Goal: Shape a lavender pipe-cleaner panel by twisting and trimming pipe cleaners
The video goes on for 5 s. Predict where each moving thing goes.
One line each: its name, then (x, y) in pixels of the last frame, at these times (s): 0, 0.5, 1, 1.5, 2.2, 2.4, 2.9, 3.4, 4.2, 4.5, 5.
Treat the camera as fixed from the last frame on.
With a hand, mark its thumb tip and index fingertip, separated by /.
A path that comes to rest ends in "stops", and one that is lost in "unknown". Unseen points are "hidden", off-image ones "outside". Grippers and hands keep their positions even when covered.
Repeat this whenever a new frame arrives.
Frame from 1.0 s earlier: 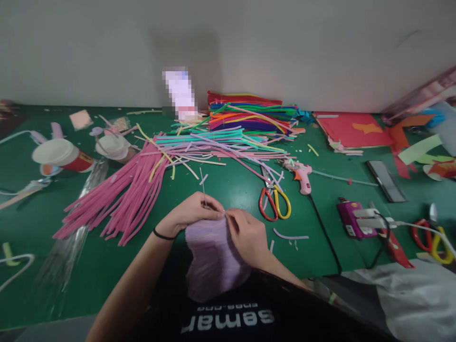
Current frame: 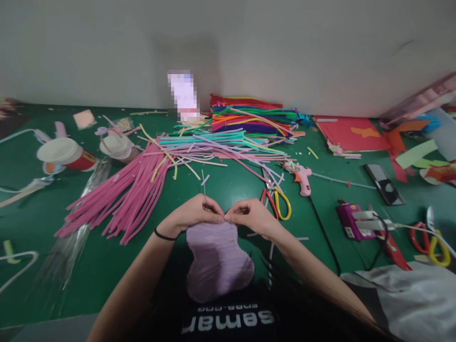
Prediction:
left hand: (224, 223)/(225, 221) (227, 221)/(227, 220) (228, 218)/(229, 217) (229, 215)/(226, 216) (217, 220)/(216, 219) (221, 219)/(219, 221) (220, 216)/(219, 219) (221, 217)/(219, 219) (218, 211)/(218, 214) (228, 218)/(225, 219) (230, 219)/(225, 223)
right hand: (224, 221)/(226, 219) (230, 217)/(229, 218) (234, 219)/(232, 220) (230, 215)/(231, 216) (231, 215)/(231, 216) (222, 219)/(224, 217) (222, 217)/(223, 218) (222, 218)/(225, 220) (235, 213)/(229, 217) (243, 209)/(235, 217) (232, 221)/(236, 224)

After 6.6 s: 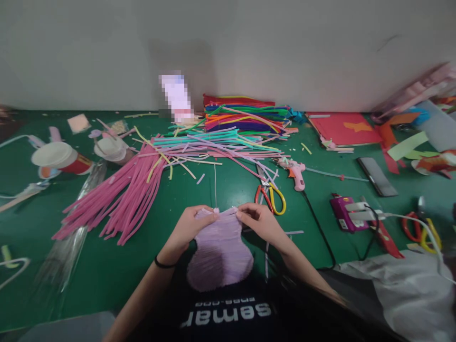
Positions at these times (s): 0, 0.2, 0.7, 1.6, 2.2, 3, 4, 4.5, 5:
left hand: (220, 216)/(216, 218) (221, 215)/(217, 218) (219, 216)/(215, 218) (217, 222)/(214, 224) (219, 219)/(216, 220) (204, 199)/(214, 206) (212, 211)/(208, 218) (215, 209)/(209, 219) (217, 211)/(213, 218)
right hand: (237, 214)/(235, 216) (239, 206)/(234, 214) (236, 215)/(236, 219) (227, 217)/(227, 220) (228, 217)/(228, 219) (230, 212)/(227, 213) (222, 206)/(220, 208) (220, 203)/(222, 209) (220, 216)/(226, 216)

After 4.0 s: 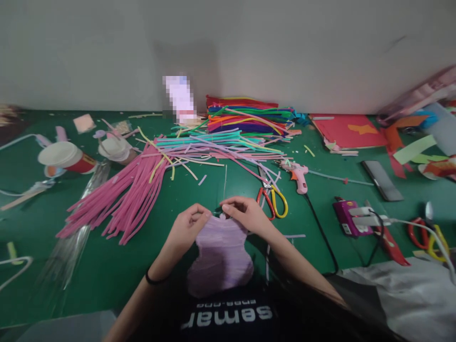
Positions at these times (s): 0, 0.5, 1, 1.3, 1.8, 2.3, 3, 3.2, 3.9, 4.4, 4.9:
lavender pipe-cleaner panel: (221, 255) (224, 255) (226, 254) (226, 254) (226, 253) (219, 184) (221, 167) (215, 175) (230, 163) (230, 162) (225, 168)
left hand: (214, 213)/(210, 220) (216, 211)/(210, 221) (218, 213)/(214, 220) (217, 212)/(214, 220) (226, 218)/(222, 221) (212, 192)/(213, 187) (194, 175)/(209, 173) (201, 175)/(209, 171) (217, 194)/(217, 197) (218, 197)/(217, 193) (219, 195)/(220, 193)
right hand: (224, 208)/(222, 210) (221, 205)/(223, 211) (222, 218)/(227, 218) (227, 218)/(228, 212) (240, 210)/(235, 213) (262, 171)/(252, 168) (235, 188)/(231, 180) (228, 196)/(225, 188) (231, 189)/(232, 187) (231, 190)/(231, 184) (226, 193)/(226, 186)

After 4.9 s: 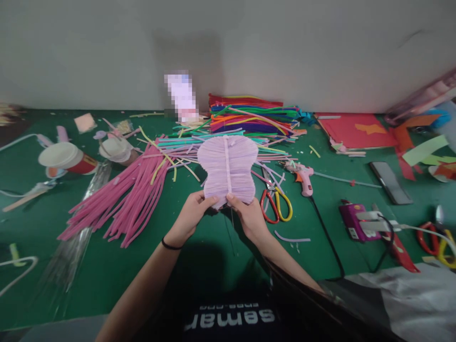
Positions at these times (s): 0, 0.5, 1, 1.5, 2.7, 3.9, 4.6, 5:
lavender pipe-cleaner panel: (228, 170) (230, 170) (231, 170) (234, 168) (236, 170) (205, 171) (206, 172) (209, 173)
left hand: (222, 198)/(223, 195) (221, 199)/(224, 199) (217, 194)/(221, 196) (225, 204)/(224, 194) (214, 192)/(214, 189) (210, 190)/(206, 179) stops
right hand: (229, 196)/(229, 188) (233, 194)/(233, 186) (233, 193)/(234, 184) (239, 189)/(236, 184) (248, 185)/(240, 180) (233, 194)/(232, 194) (234, 192)/(232, 192) (230, 195)/(226, 193)

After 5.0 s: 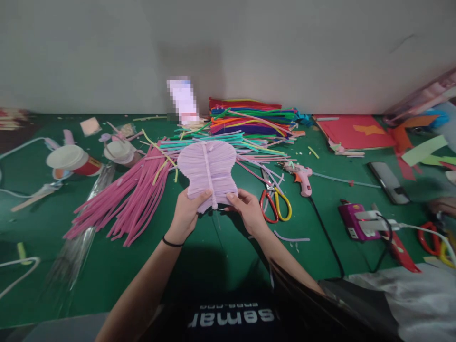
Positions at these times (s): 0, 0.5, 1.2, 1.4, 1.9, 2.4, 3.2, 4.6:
right hand: (229, 195)/(225, 194) (223, 201)/(223, 196) (222, 203)/(221, 198) (224, 201)/(222, 197) (226, 202)/(223, 199) (225, 203)/(223, 199) (231, 196)/(233, 199) (240, 201)/(233, 196)

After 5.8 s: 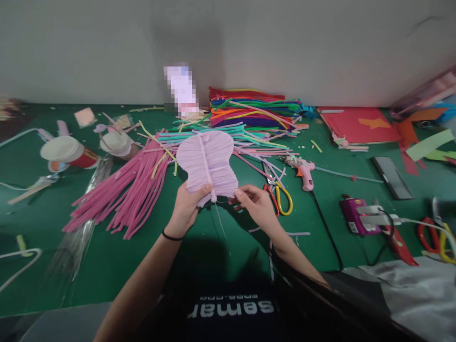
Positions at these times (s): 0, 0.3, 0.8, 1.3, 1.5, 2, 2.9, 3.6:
lavender pipe-cleaner panel: (207, 166) (206, 166) (205, 165) (216, 167) (217, 170) (219, 196) (192, 190) (232, 194)
left hand: (213, 186)/(208, 174) (212, 185)/(207, 174) (212, 185)/(206, 174) (206, 180)/(211, 175) (202, 183)/(213, 177) (203, 207)/(208, 199) (172, 201)/(180, 193) (162, 192)/(172, 188)
right hand: (237, 191)/(234, 195) (234, 192)/(233, 195) (234, 194)/(233, 196) (224, 201)/(220, 199) (225, 206)/(223, 202) (257, 208)/(257, 188) (247, 213)/(244, 194) (253, 182)/(250, 173)

